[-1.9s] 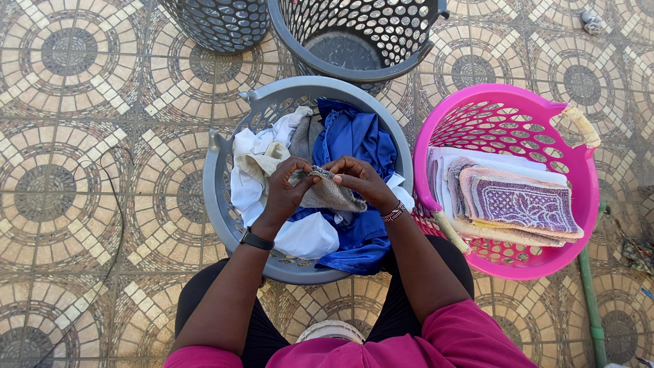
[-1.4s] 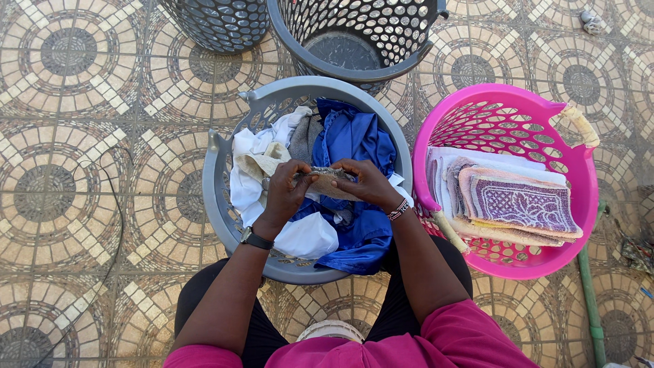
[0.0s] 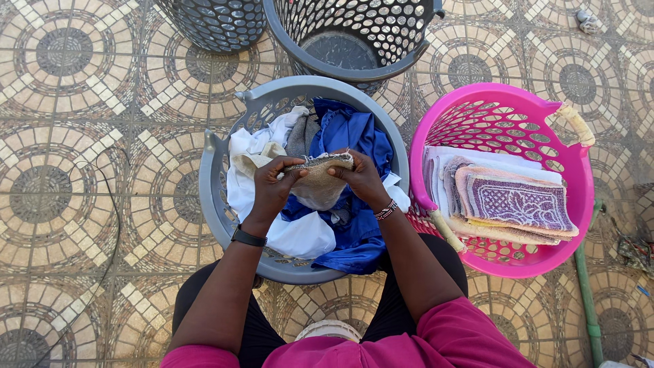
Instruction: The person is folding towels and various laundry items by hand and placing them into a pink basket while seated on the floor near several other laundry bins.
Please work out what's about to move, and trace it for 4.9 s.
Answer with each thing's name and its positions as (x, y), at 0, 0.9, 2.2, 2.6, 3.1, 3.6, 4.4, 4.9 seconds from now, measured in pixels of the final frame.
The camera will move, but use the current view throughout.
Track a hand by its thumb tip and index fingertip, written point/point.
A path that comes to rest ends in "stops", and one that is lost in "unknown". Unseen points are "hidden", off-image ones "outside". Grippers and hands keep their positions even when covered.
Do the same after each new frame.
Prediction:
light gray washcloth: (320, 181) (299, 188) (326, 198) (306, 188) (313, 182) (324, 189) (536, 168) (526, 199)
left hand: (308, 173)/(303, 165) (282, 162)/(279, 160) (318, 182)/(313, 177) (299, 171)/(299, 163) (304, 171)/(307, 169) (306, 196)/(301, 192) (476, 185)/(482, 183) (478, 216)/(480, 219)
right hand: (328, 171)/(329, 163) (313, 196)/(316, 196) (322, 181)/(323, 180) (326, 183)/(327, 176) (321, 191)/(324, 163) (343, 166)/(343, 167) (621, 178)/(624, 168) (578, 229)/(580, 223)

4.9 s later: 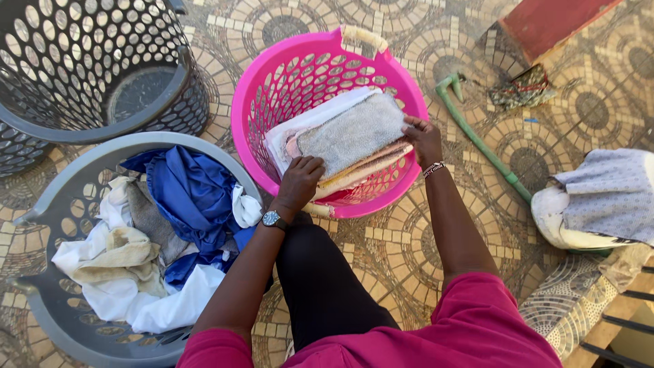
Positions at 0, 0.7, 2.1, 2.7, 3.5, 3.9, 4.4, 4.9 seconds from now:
cream washcloth: (121, 260) (121, 260) (121, 260) (121, 260) (121, 260) (121, 260) (114, 248) (125, 253)
left hand: (319, 177)/(323, 177) (269, 209)/(278, 200) (377, 162)/(344, 128) (358, 180)/(335, 136) (336, 190)/(330, 132) (286, 198)/(260, 152) (118, 273)/(104, 264) (74, 296)/(66, 290)
right hand: (405, 130)/(406, 123) (324, 155)/(352, 120) (343, 151)/(337, 129) (382, 123)/(384, 107) (380, 110)/(379, 96) (370, 123)/(394, 108) (123, 271)/(115, 255) (108, 283)/(118, 257)

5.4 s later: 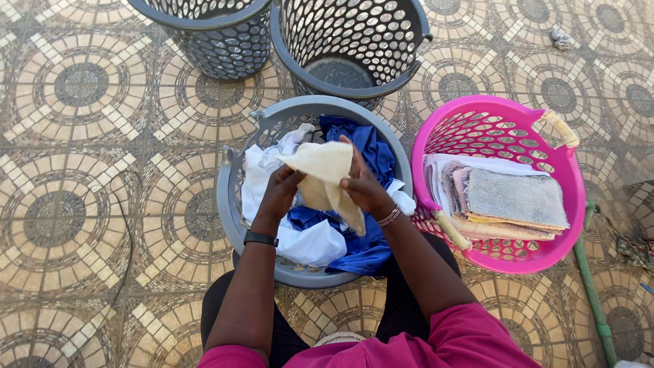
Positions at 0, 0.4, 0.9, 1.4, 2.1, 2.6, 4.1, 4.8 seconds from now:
cream washcloth: (324, 176) (316, 172) (316, 165) (317, 161) (333, 165) (325, 167) (327, 172) (319, 163)
left hand: (306, 175)/(310, 166) (287, 153)/(290, 147) (259, 149)/(264, 148) (264, 159)/(254, 148) (292, 177)/(283, 159) (279, 171)/(277, 160) (268, 162)/(264, 162) (284, 162)/(269, 157)
right hand: (337, 186)/(341, 141) (330, 190)/(333, 152) (371, 159)/(363, 148) (360, 159)/(358, 154) (371, 158)/(375, 139) (371, 161)/(371, 149) (387, 142)/(382, 146) (364, 158)/(366, 151)

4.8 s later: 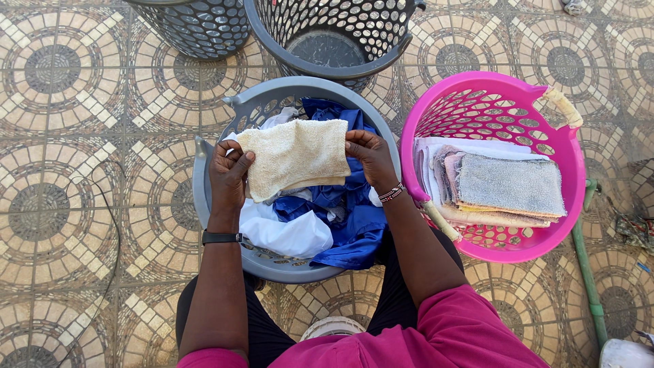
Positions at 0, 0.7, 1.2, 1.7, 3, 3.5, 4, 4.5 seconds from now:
cream washcloth: (294, 156) (300, 146) (299, 148) (369, 157) (516, 186) stops
left hand: (254, 157)/(238, 152) (239, 156)/(223, 151) (240, 155)/(234, 148) (311, 163)/(306, 155) (505, 217)/(514, 181) (481, 228)/(496, 185) (345, 208)/(348, 197) (262, 182)/(261, 175)
right hand: (344, 149)/(346, 141) (373, 135)/(360, 134) (360, 136)/(362, 139) (438, 150)/(441, 137) (517, 180)/(520, 167) (528, 182)/(556, 174) (432, 180)/(433, 174) (296, 200)/(296, 197)

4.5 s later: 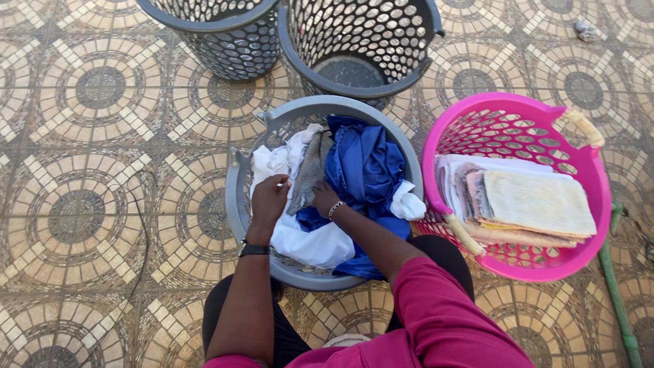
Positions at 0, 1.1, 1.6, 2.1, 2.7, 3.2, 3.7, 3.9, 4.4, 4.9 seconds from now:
brownish gray washcloth: (311, 171) (318, 167) (269, 162) (335, 189) (327, 201) (324, 193) (321, 198) (323, 181) (316, 169) (319, 169)
pale pinkish white cloth: hidden (356, 208) (348, 191) (352, 160) (343, 208) stops
left hand: (289, 189)/(289, 182) (342, 194)/(329, 168) (246, 158)/(252, 156) (355, 230)/(363, 211) (333, 199)/(324, 161) (307, 172)/(276, 141) (263, 166)/(266, 170) (248, 167)/(258, 166) (267, 173)/(257, 160) (277, 178)/(266, 159)
right hand: (317, 210)/(317, 207) (351, 170)/(353, 163) (375, 151)/(375, 147) (336, 171)/(324, 171) (320, 190)/(314, 174) (335, 177)/(328, 169) (386, 149)/(330, 159) (388, 151)/(335, 151) (369, 157)/(370, 154) (374, 158)/(378, 140)

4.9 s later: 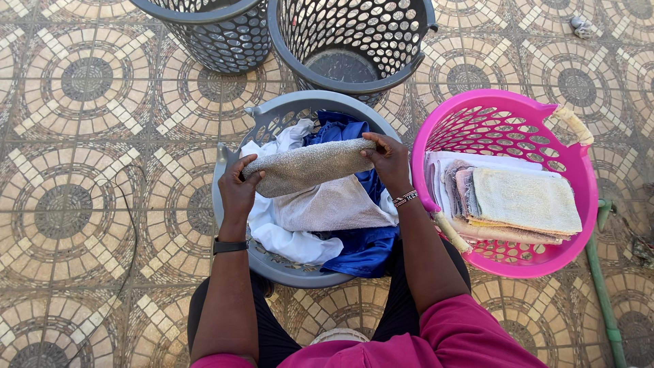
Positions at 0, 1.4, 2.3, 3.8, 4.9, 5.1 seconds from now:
brownish gray washcloth: (309, 167) (348, 167) (327, 194) (320, 214) (325, 204) (334, 193)
left hand: (264, 176)/(253, 157) (308, 199)/(303, 194) (313, 190)/(316, 182) (308, 179)/(310, 181) (326, 189)/(309, 179) (324, 195)/(324, 183)
right hand: (363, 156)/(366, 138) (402, 133)/(399, 134) (381, 145)/(346, 148) (321, 190)/(321, 189) (328, 173)/(329, 167) (344, 159)/(344, 143)

